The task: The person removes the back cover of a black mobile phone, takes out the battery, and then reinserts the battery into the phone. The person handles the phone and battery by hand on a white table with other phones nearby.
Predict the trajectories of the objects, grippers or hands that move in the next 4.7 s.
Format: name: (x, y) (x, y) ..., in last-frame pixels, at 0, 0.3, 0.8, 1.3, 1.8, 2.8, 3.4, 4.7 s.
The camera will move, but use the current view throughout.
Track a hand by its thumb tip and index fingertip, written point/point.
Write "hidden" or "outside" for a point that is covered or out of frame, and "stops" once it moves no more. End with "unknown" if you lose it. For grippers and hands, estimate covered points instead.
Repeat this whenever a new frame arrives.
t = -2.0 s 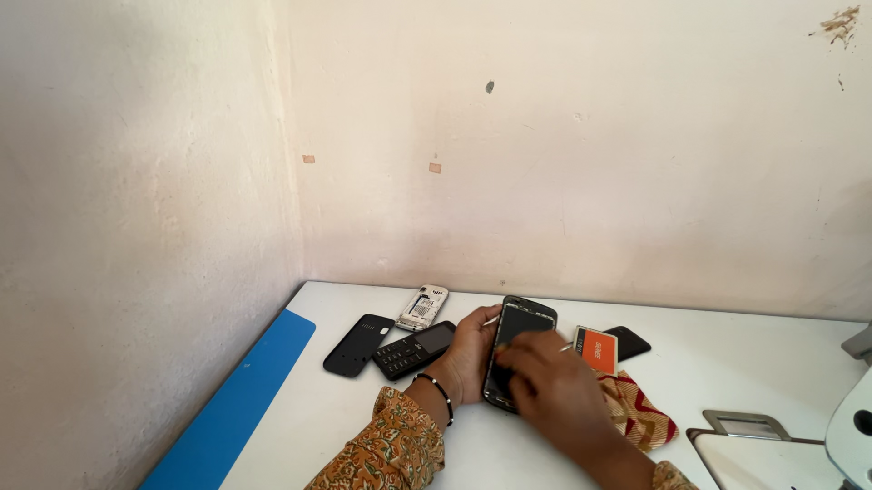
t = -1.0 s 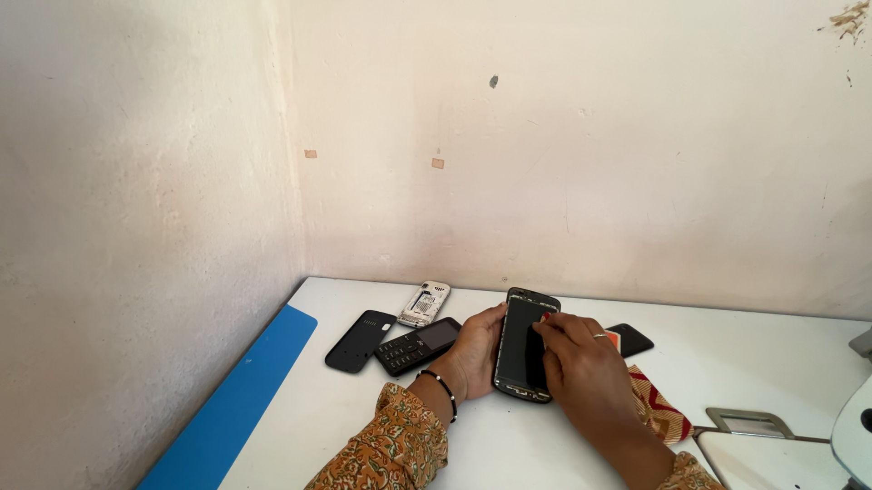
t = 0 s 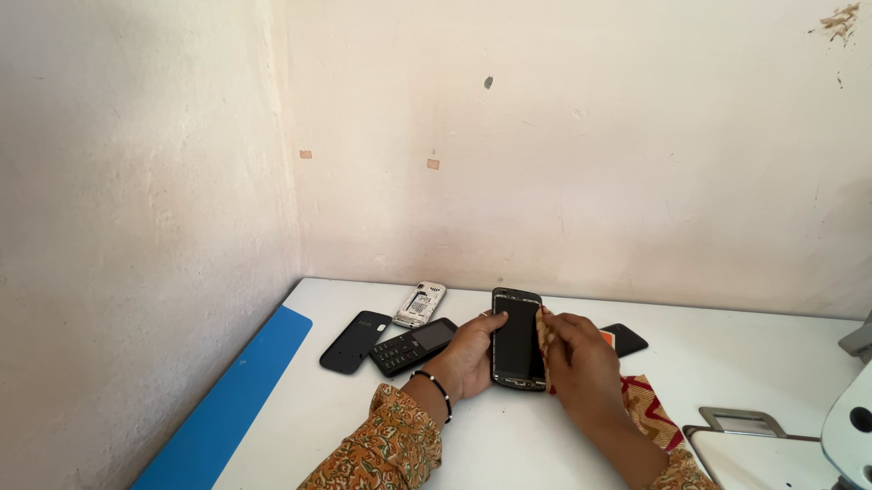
red and tan zigzag cloth: (646, 408) (646, 409) (618, 414) (625, 415) (634, 416) (637, 414) (632, 413) (604, 409)
left hand: (503, 315)/(519, 319) (505, 310)/(516, 313) (519, 301)/(539, 327) (493, 289)/(531, 323) (514, 299)/(546, 328) (507, 297)/(541, 325) (481, 287)/(528, 319) (480, 298)/(524, 316)
right hand: (553, 341)/(546, 320) (558, 337)/(550, 328) (514, 354)/(518, 317) (517, 365)/(502, 328) (535, 350)/(519, 315) (550, 348)/(546, 324) (529, 375)/(523, 365) (489, 409)/(484, 393)

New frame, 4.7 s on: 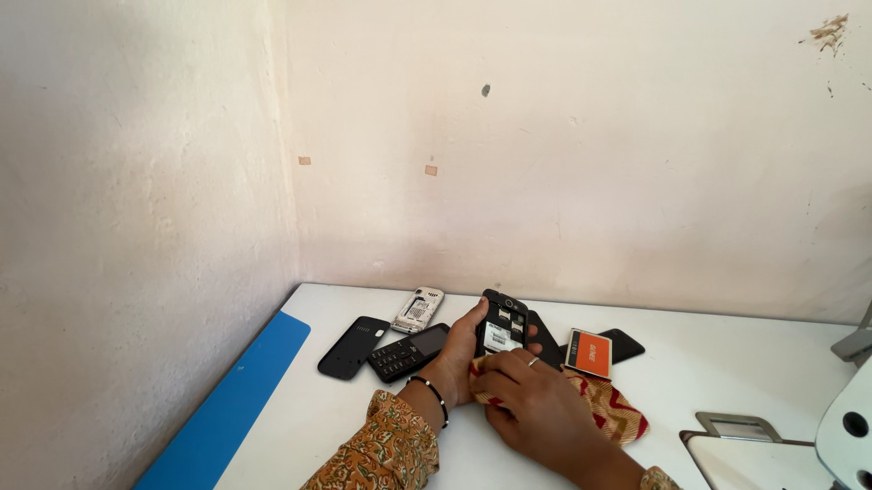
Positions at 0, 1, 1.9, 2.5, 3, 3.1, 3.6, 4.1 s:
black touchscreen smartphone: (501, 338) (502, 341) (511, 336) (532, 313) (524, 316) (527, 317) (528, 307) (528, 307)
red and tan zigzag cloth: (604, 407) (673, 417) (715, 435) stops
left hand: (481, 298)/(524, 316) (481, 299)/(527, 313) (493, 291)/(531, 311) (560, 316)/(503, 267) (516, 347)/(489, 276) (516, 351)/(488, 278) (525, 341)/(506, 286) (523, 344)/(501, 282)
right hand: (489, 408)/(485, 392) (561, 380)/(568, 391) (513, 381)/(534, 338) (530, 368)/(530, 326) (543, 359)/(537, 324) (547, 352)/(538, 322) (550, 333)/(540, 319) (546, 338)/(544, 320)

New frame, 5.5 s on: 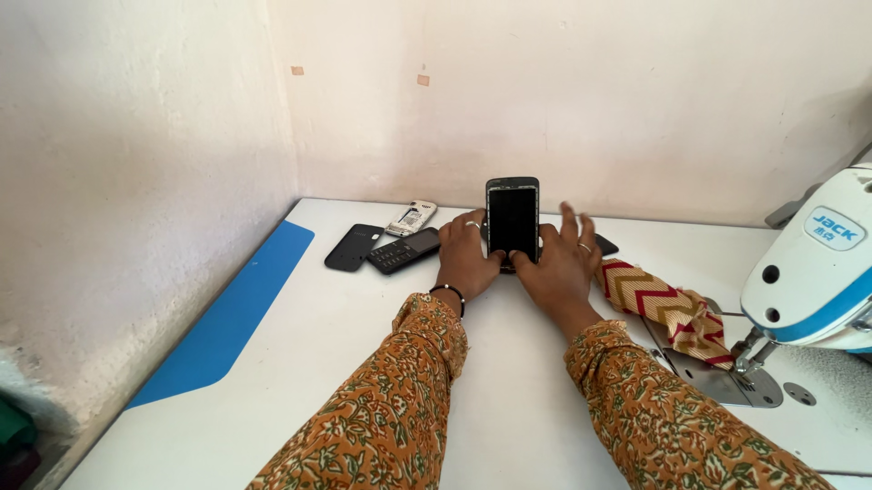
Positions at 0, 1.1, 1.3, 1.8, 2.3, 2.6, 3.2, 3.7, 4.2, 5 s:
left hand: (502, 256)/(482, 208) (514, 271)/(490, 218) (515, 272)/(489, 218) (517, 271)/(488, 213) (516, 271)/(488, 211) (517, 270)/(487, 209) (521, 273)/(482, 212) (533, 288)/(483, 210) (534, 290)/(482, 213) (532, 295)/(481, 214)
right hand: (515, 259)/(538, 240) (512, 269)/(536, 253) (513, 268)/(536, 253) (514, 268)/(538, 248) (516, 270)/(536, 249) (515, 267)/(535, 245) (510, 264)/(531, 236) (492, 275)/(530, 228) stops

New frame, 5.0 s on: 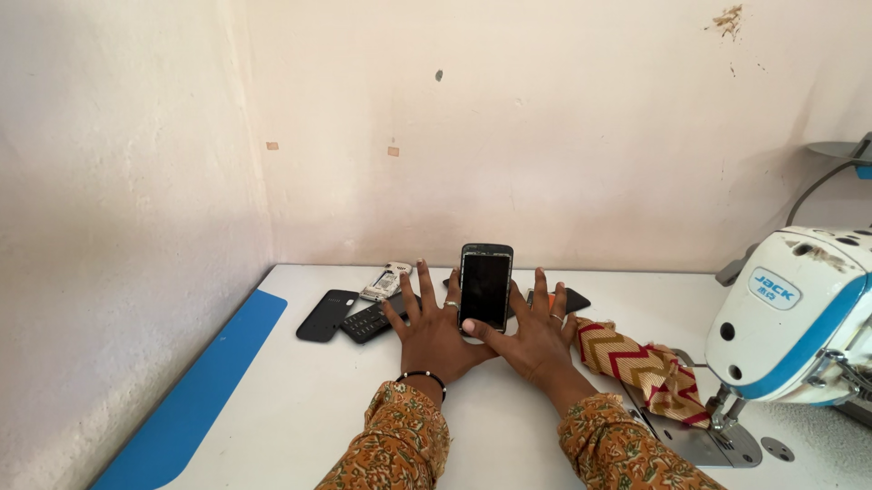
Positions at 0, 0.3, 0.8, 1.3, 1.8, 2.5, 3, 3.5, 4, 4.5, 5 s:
black touchscreen smartphone: (485, 291) (483, 290) (483, 291) (478, 294) (474, 290) (472, 288) (470, 286) (465, 284) (461, 281) stops
orange phone battery: (549, 301) (549, 301) (549, 301) (549, 301) (549, 301) (534, 299) (526, 306) (522, 297) (511, 296) (504, 311) (504, 304)
left hand: (506, 350)/(454, 273) (504, 346)/(454, 276) (500, 342)/(455, 279) (494, 341)/(449, 279) (498, 338)/(442, 279) (481, 337)/(441, 273) (481, 333)/(441, 278) (479, 328)/(445, 280) (469, 323)/(459, 293) (451, 311)/(465, 295) (445, 307)/(462, 293)
right hand: (464, 330)/(511, 280) (465, 330)/(508, 281) (466, 328)/(508, 281) (464, 337)/(503, 289) (464, 340)/(492, 295) (502, 320)/(520, 298) (514, 325)/(538, 288) (513, 328)/(548, 282) (505, 324)/(521, 286) (503, 320)/(508, 312) (498, 314)/(507, 307)

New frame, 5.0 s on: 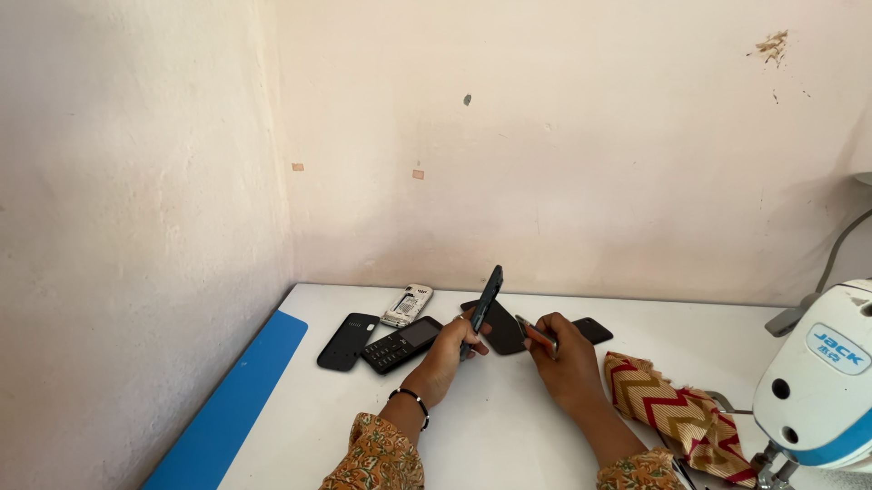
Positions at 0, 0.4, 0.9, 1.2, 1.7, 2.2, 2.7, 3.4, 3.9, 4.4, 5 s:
black touchscreen smartphone: (482, 308) (474, 311) (479, 316) (473, 314) (471, 313) (472, 314) (472, 315) (472, 315) (475, 325) (480, 333) (485, 337)
orange phone battery: (537, 336) (528, 343) (527, 345) (536, 342) (536, 329) (547, 313) (520, 324) (510, 332) (510, 354) (522, 368) (532, 368)
left hand: (472, 334)/(489, 318) (457, 330)/(483, 321) (461, 331)/(482, 329) (459, 327)/(489, 319) (488, 317)/(488, 330) (489, 316)/(489, 332) (484, 312)/(485, 331) (479, 307)/(487, 327) (452, 305)/(488, 321) (458, 309)/(484, 324) (462, 312)/(487, 326)
right hand: (527, 342)/(536, 335) (513, 351)/(521, 343) (514, 352)/(516, 342) (517, 343)/(521, 337) (516, 331)/(519, 322) (528, 321)/(569, 289) (508, 334)/(527, 305) (503, 340)/(513, 313) (508, 348)/(521, 279) (526, 366)/(501, 307) (533, 369)/(506, 311)

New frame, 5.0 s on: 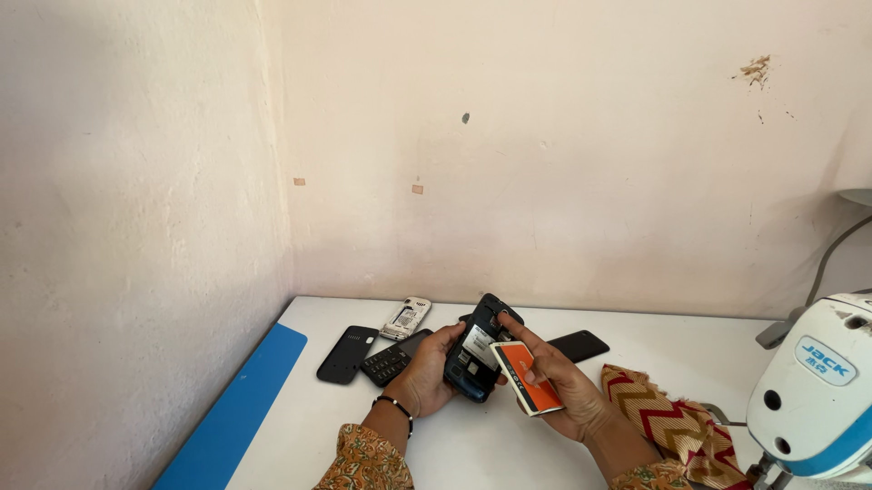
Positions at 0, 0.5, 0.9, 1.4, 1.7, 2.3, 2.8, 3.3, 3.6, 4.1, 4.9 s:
orange phone battery: (527, 377) (533, 374) (529, 375) (528, 377) (524, 363) (513, 330) (507, 339) (502, 343) (503, 347) (515, 345) (539, 336)
right hand: (529, 378)/(502, 321) (533, 375)/(506, 315) (530, 376)/(502, 315) (529, 378)/(503, 318) (522, 366)/(525, 306) (502, 344)/(531, 306) (501, 348)/(512, 321) (494, 350)/(502, 331) (495, 351)/(502, 331) (510, 340)/(520, 330) (560, 335)/(546, 322)

